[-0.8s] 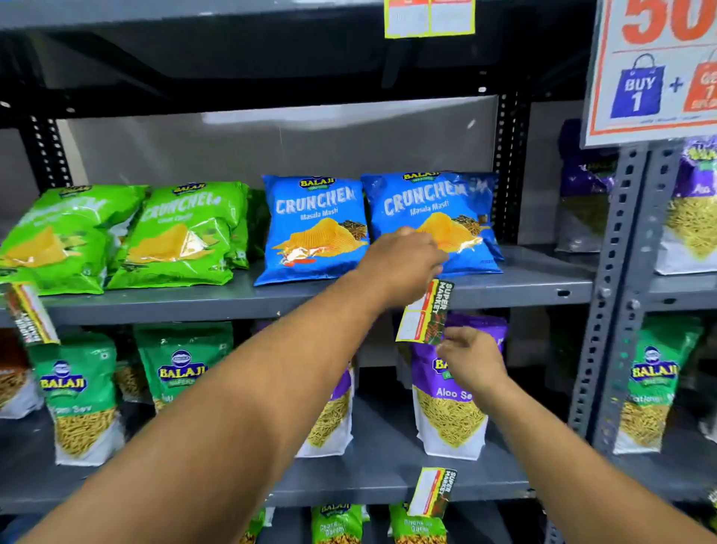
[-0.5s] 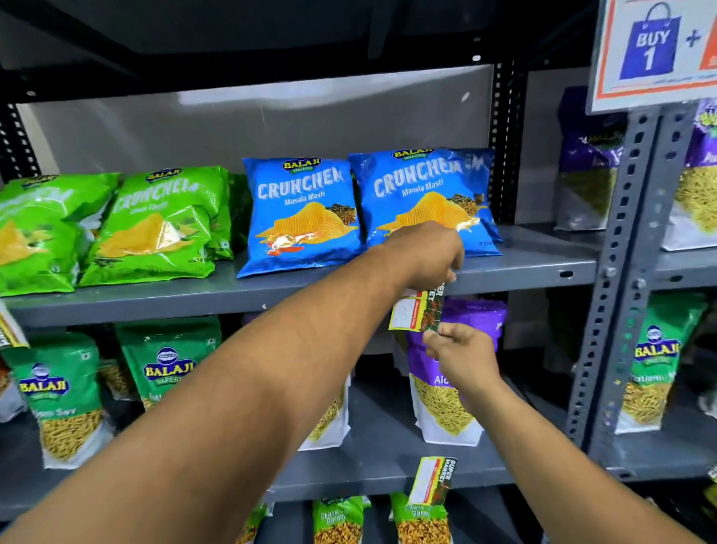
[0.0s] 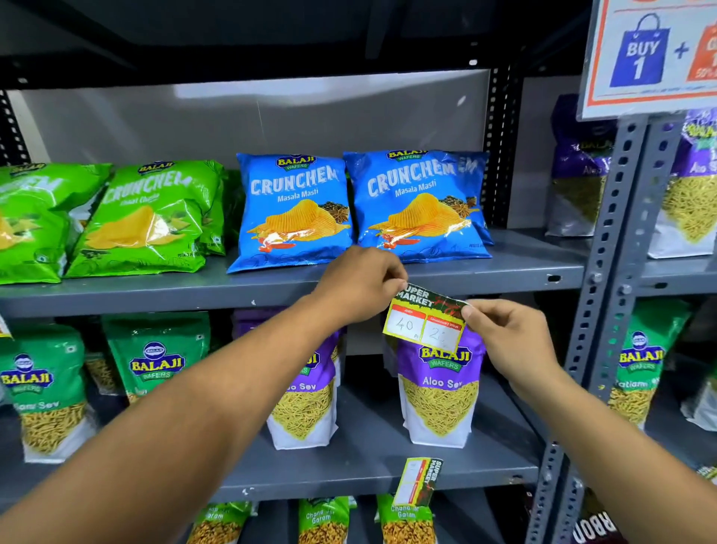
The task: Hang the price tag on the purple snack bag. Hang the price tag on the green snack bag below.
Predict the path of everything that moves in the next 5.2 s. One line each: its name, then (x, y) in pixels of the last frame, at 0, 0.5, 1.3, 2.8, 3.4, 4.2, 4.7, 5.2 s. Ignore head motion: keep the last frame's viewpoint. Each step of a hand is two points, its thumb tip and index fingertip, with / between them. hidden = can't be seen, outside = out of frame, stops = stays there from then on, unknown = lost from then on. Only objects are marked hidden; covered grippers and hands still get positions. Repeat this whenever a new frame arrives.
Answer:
yellow price tag marked 40/20: (426, 317) (424, 304) stops
blank yellow price tag: (418, 481) (418, 481) (418, 481) (432, 510) (434, 495) stops
left hand: (402, 282)/(403, 286) (389, 275)/(388, 280) (373, 390)/(360, 405) (396, 487)/(404, 492) (399, 473)/(399, 483) (366, 460)/(362, 461) (289, 501)/(287, 453) outside
right hand: (463, 308)/(459, 310) (454, 277)/(456, 286) (469, 384)/(476, 384) (459, 497)/(458, 496) (456, 476)/(459, 478) (496, 474)/(501, 462) (477, 489)/(456, 441) (320, 503)/(311, 467)

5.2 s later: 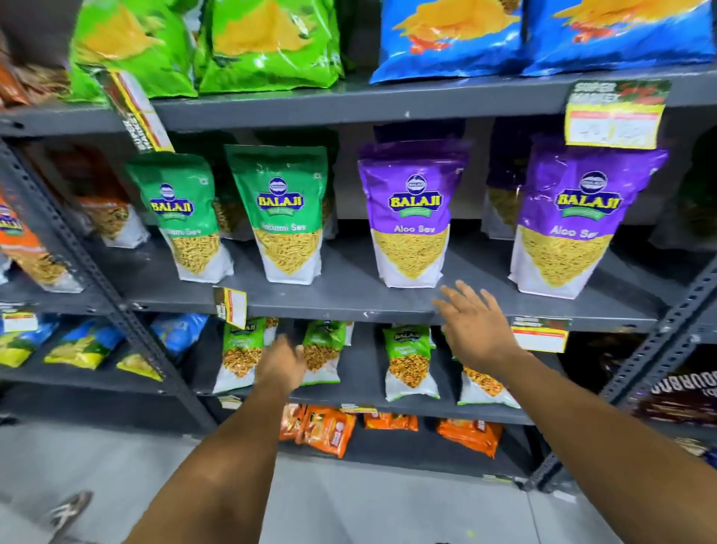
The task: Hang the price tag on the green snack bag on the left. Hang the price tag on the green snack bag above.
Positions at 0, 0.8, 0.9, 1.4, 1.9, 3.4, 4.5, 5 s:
blank yellow price tag: (231, 306) (222, 306) (226, 308) (223, 322) (221, 319) (144, 302) stops
yellow price tag marked 80/40: (137, 110) (137, 110) (137, 110) (137, 110) (137, 110) (140, 111) (134, 151) (149, 138)
left hand: (297, 348)/(284, 346) (218, 323)/(216, 320) (219, 322)/(217, 320) (204, 320)/(206, 322) (205, 308)/(206, 312) (165, 185)/(169, 179) (82, 131)/(74, 132) (93, 113)/(90, 121)
right hand: (448, 322)/(435, 296) (232, 299)/(222, 280) (220, 297)/(216, 286) (235, 311)/(239, 318) (243, 310)/(246, 311) (144, 130)/(145, 118) (129, 121)/(129, 123) (148, 108)/(149, 115)

